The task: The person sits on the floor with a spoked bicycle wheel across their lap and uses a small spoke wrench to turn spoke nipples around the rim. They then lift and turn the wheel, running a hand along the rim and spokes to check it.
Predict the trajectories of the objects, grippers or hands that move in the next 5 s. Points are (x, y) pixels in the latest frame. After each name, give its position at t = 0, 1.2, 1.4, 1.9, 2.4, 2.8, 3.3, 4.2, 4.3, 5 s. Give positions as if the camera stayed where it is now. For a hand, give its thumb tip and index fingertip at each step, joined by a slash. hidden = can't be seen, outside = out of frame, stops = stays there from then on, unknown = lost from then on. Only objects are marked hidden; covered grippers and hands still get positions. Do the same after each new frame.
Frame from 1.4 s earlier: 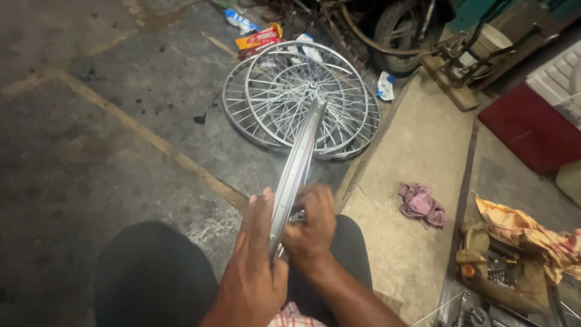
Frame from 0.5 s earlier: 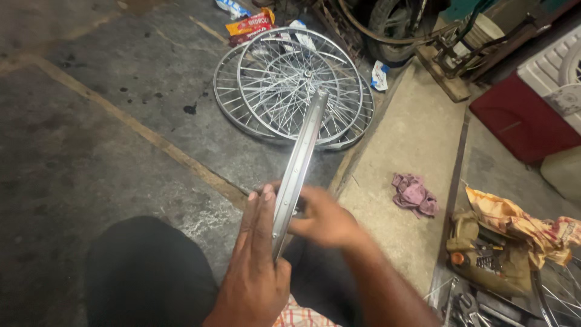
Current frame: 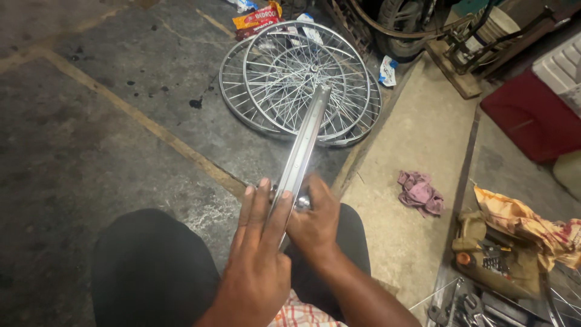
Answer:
silver spoked bicycle wheel: (297, 166) (289, 162) (296, 167) (298, 168) (302, 169) (297, 166) (293, 165) (289, 160) (293, 162) (308, 170)
left hand: (274, 250)/(284, 194) (269, 242)/(266, 182) (273, 247)/(270, 187) (273, 247)/(269, 188) (277, 249)/(276, 191) (272, 251)/(273, 190) (272, 245)/(280, 189) (273, 236)/(277, 180) (276, 239)/(282, 184) (285, 246)/(278, 184)
right hand: (278, 196)/(292, 187) (277, 201)/(287, 187) (268, 193)/(270, 180) (279, 197)/(288, 183) (279, 194)/(282, 183) (290, 209)/(281, 180) (283, 196)/(291, 187) (288, 198)/(297, 184) (283, 192)/(298, 174) (284, 191)/(294, 174)

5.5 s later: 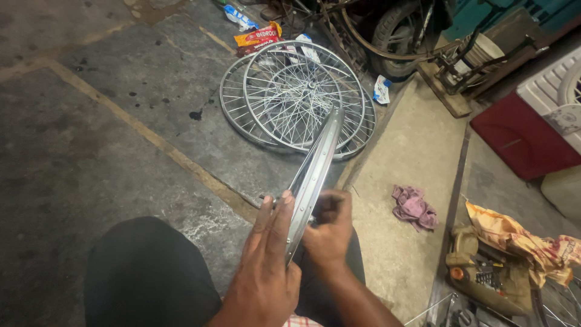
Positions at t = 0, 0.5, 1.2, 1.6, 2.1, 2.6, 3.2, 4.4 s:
silver spoked bicycle wheel: (312, 183) (306, 181) (301, 178) (293, 180) (289, 183) (288, 178) (298, 182) (294, 178)
small metal spoke wrench: (312, 220) hidden hidden (300, 213) (290, 220) (290, 212) (299, 218) (290, 220)
left hand: (288, 262)/(285, 200) (281, 259)/(295, 205) (276, 259)/(288, 205) (270, 259)/(277, 209) (261, 278)/(272, 232) (267, 256)/(274, 204) (274, 263)/(267, 201) (273, 256)/(282, 203)
right hand: (297, 211)/(314, 197) (294, 208)/(303, 191) (276, 205)/(283, 188) (291, 223)/(286, 194) (281, 221)/(282, 209) (276, 213)/(286, 188) (298, 219)/(299, 201) (288, 203)/(274, 201)

